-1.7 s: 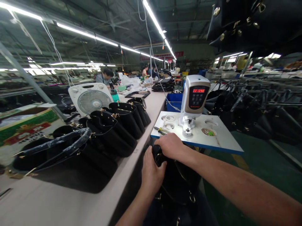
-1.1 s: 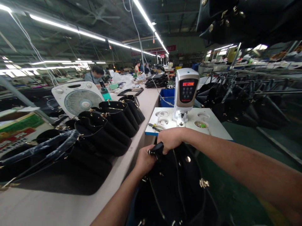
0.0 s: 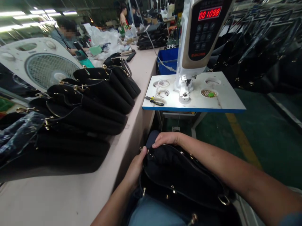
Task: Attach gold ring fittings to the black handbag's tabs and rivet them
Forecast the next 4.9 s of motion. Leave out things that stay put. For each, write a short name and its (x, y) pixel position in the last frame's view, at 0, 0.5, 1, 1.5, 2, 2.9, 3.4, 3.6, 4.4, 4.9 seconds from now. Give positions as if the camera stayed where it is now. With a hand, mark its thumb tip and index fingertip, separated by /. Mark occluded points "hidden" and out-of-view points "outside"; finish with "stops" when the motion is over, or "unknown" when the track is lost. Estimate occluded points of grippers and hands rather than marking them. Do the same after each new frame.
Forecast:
left hand: (147, 147)/(156, 154) (148, 161)/(152, 150) (150, 158)/(153, 157) (154, 157)/(155, 151) (151, 159)/(151, 154) (151, 159)/(151, 156) stops
right hand: (153, 148)/(155, 150) (152, 150)/(153, 151) (153, 148)/(153, 145) (157, 153)/(158, 154) (155, 155)/(156, 158) (156, 154)/(156, 158) (153, 154)/(154, 157) stops

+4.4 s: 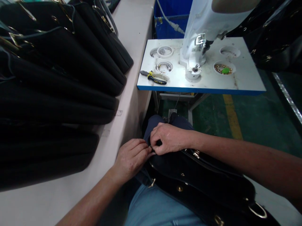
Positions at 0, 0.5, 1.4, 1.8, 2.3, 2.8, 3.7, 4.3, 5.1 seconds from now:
black handbag with gold fittings: (201, 185) (200, 183) (194, 193) (196, 181) (196, 178) (195, 178) (196, 180) (197, 181) (184, 171)
left hand: (152, 154)/(152, 152) (152, 154)/(152, 152) (150, 154)/(151, 150) (152, 154)/(153, 150) (152, 147)/(156, 145) (154, 143)/(154, 148) (156, 148)/(156, 146) (155, 153)/(157, 150) (155, 152)/(148, 139)
right hand: (155, 148)/(156, 152) (157, 147)/(156, 153) (160, 163)/(158, 160) (157, 154)/(153, 149) (158, 148)/(157, 149) (159, 146)/(160, 150) (160, 147)/(161, 150) (163, 148)/(161, 153) (160, 148)/(156, 153)

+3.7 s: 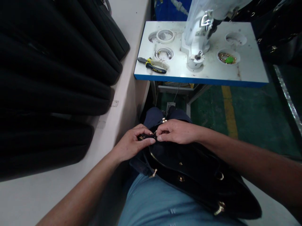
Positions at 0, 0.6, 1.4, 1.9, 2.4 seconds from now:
black handbag with gold fittings: (194, 170) (195, 171) (183, 161) (171, 137) (185, 159)
left hand: (155, 140)/(154, 138) (153, 144)/(156, 142) (153, 143)/(146, 131) (155, 161)/(151, 157) (167, 157)/(154, 141)

